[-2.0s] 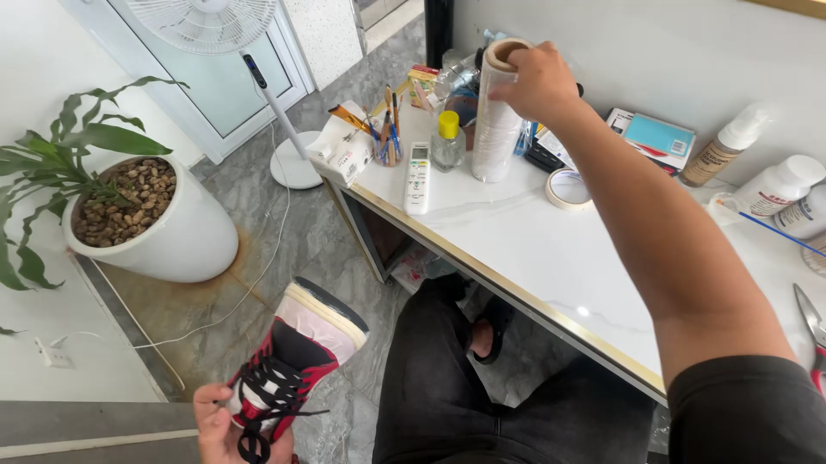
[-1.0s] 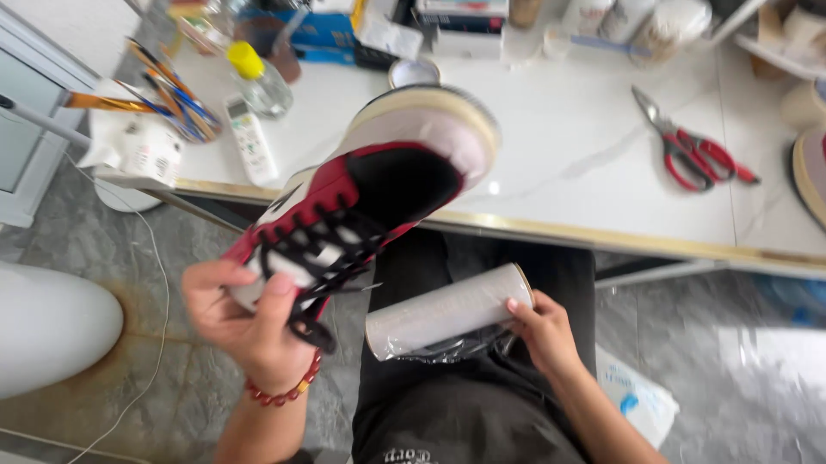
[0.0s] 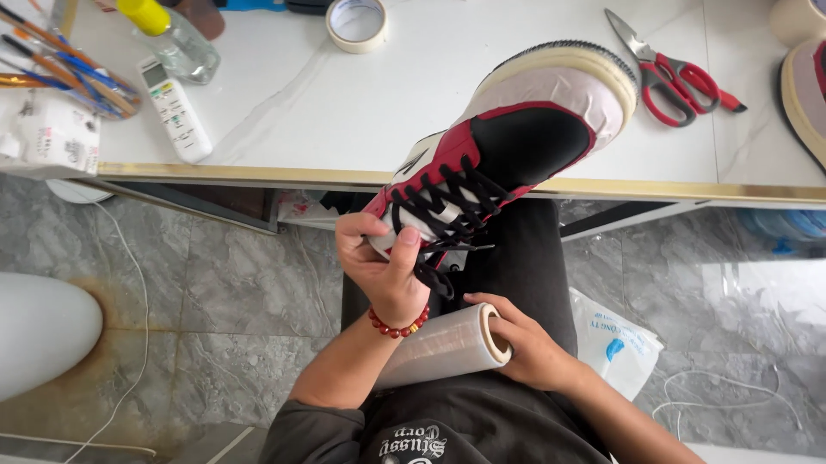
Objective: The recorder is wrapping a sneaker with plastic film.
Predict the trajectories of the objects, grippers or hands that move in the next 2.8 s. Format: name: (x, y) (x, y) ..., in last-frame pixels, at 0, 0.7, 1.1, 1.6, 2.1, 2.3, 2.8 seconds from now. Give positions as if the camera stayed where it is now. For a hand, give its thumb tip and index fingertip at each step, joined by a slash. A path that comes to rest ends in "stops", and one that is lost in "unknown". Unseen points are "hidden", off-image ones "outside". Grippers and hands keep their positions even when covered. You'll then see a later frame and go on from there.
red, black and white sneaker: (497, 155) (498, 132) (472, 173) (400, 198) (334, 206) (320, 210) (245, 199)
roll of clear plastic film: (439, 348) (407, 415) (466, 362) (430, 372) (440, 343) (438, 342) (420, 365)
left hand: (410, 230)/(383, 228) (383, 246)/(348, 235) (385, 253)/(358, 247) (340, 266)/(324, 260) (281, 277)/(251, 270) (263, 281)/(234, 274) (184, 289)/(154, 276)
right hand: (479, 358)/(467, 324) (452, 425)/(411, 420) (483, 423)/(422, 411) (487, 388)/(445, 345) (478, 394)/(473, 377) (482, 410)/(480, 391) outside/(527, 458)

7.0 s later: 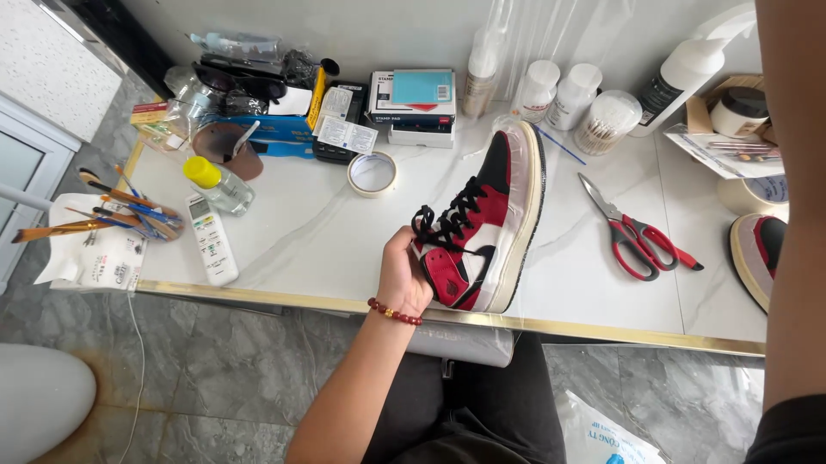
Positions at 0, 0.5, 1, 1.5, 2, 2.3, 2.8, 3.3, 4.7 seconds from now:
red, black and white sneaker: (488, 226) (471, 219) (464, 210) (464, 210) (472, 186) (474, 185) (474, 185) (474, 185) (475, 194)
left hand: (416, 228)/(422, 225) (407, 207)/(419, 206) (410, 201)/(408, 189) (445, 214)/(408, 186) (475, 211)/(458, 161) (459, 222)/(463, 212) (442, 241)/(444, 234) (432, 267)/(441, 260) (441, 262)/(449, 226)

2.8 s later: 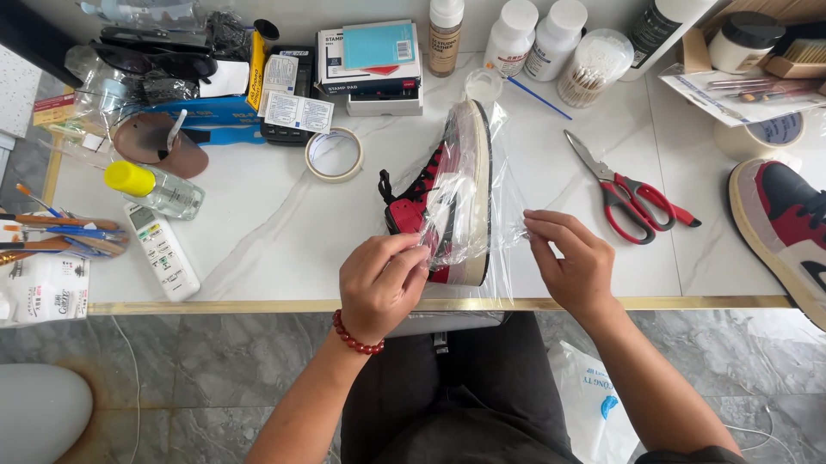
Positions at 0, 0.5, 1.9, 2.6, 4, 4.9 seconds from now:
red, black and white sneaker: (452, 200) (452, 200) (452, 207) (452, 210) (434, 196) (435, 196)
left hand: (420, 254)/(422, 249) (414, 281)/(421, 275) (423, 268)/(428, 229) (426, 269)/(422, 226) (424, 225)/(389, 182) (424, 238)/(377, 152)
right hand: (533, 229)/(529, 219) (530, 240)/(524, 231) (498, 231)/(486, 178) (532, 156)/(507, 127) (470, 99)/(479, 86) (470, 124)/(461, 83)

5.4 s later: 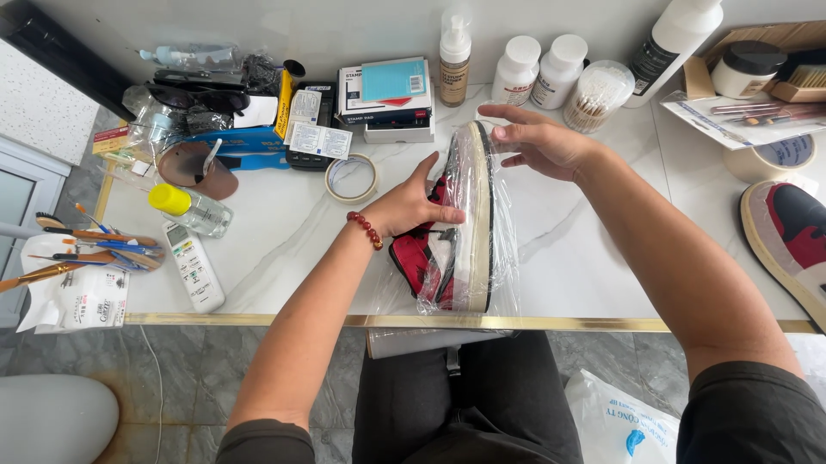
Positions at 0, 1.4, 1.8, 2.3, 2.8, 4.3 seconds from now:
red, black and white sneaker: (454, 226) (457, 227) (439, 214) (430, 211) (450, 226) (354, 146)
roll of clear plastic film: (441, 342) (432, 336) (445, 376) (470, 385) (504, 305) (541, 322)
left hand: (462, 222)/(432, 154) (472, 241)/(450, 166) (454, 230)/(429, 158) (443, 240)/(393, 125) (461, 215)/(362, 128) (408, 192)/(282, 134)
right hand: (496, 131)/(481, 109) (488, 338)/(502, 314) (510, 387)/(504, 373) (565, 411)/(558, 396) (664, 302)/(569, 232) (602, 349)/(520, 286)

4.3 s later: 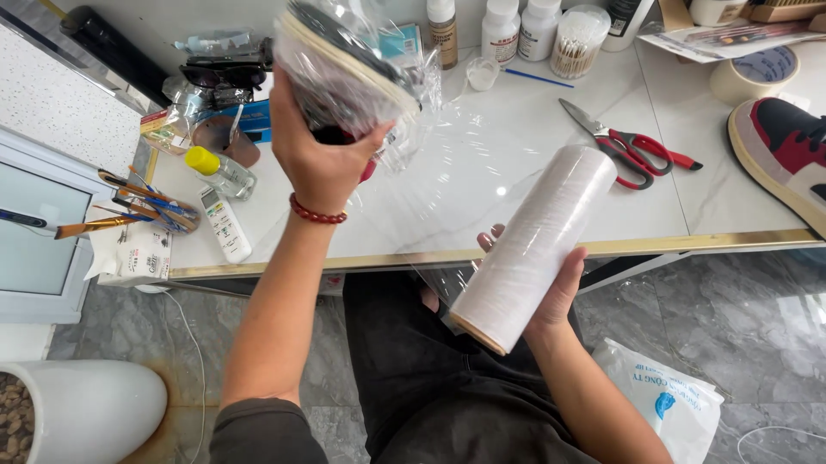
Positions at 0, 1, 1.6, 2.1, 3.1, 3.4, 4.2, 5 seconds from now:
red, black and white sneaker: (342, 77) (446, 178) (461, 196) (460, 199) (429, 185) (442, 181) (445, 166) (446, 159)
roll of clear plastic film: (533, 249) (526, 248) (569, 269) (587, 285) (512, 243) (525, 228) (509, 211) (506, 191)
left hand: (395, 124)/(282, 62) (443, 197)/(425, 159) (484, 247)/(482, 201) (485, 246)/(486, 213) (496, 236)/(483, 213) (532, 239)/(500, 213) (521, 139)/(522, 179) (521, 128)/(532, 175)
right hand: (586, 259)/(514, 222) (546, 257)/(520, 221) (584, 282)/(590, 244) (647, 299)/(571, 265) (537, 250)/(588, 209) (536, 248)/(567, 200) (559, 222)/(542, 219) (534, 211)/(537, 210)

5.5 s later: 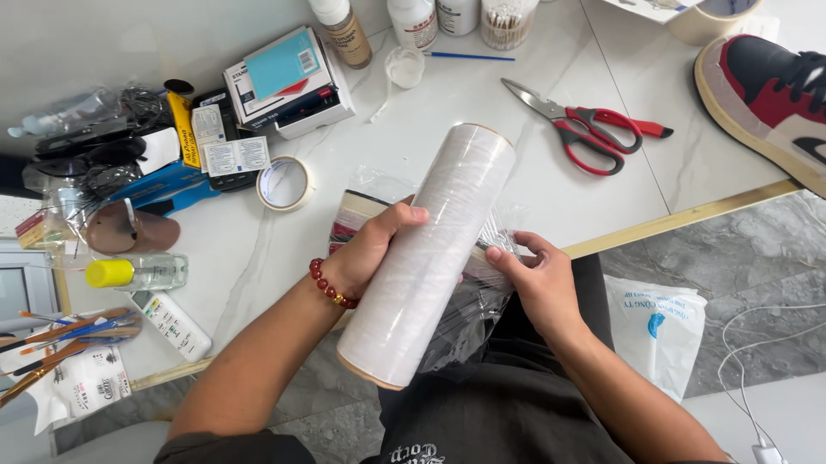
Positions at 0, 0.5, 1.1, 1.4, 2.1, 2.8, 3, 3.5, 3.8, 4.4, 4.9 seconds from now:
red, black and white sneaker: (368, 226) (458, 251) (432, 255) (433, 258) (422, 258) (435, 260) (445, 264) (434, 276) (442, 286) (424, 264) (372, 276)
roll of clear plastic film: (427, 255) (418, 247) (362, 230) (360, 224) (315, 215) (291, 227) (293, 246) (282, 269) (294, 273) (381, 232) (422, 219)
left hand: (423, 215)/(460, 221) (392, 220)/(381, 194) (355, 235)/(338, 168) (378, 255)/(328, 173) (286, 225)/(309, 175) (250, 245)/(305, 185) (247, 262)/(314, 213) (240, 286)/(312, 242) (240, 287)/(311, 230) (354, 247)/(388, 229) (294, 260)/(341, 229)
right hand: (494, 252)/(512, 235) (497, 247)/(515, 234) (498, 246)/(516, 228) (505, 240)/(504, 231) (507, 245)/(496, 221) (537, 237)/(507, 211) (546, 232)/(510, 218) (524, 227)/(498, 198) (545, 226)/(497, 207) (544, 214)/(494, 213) (494, 209)/(461, 211)

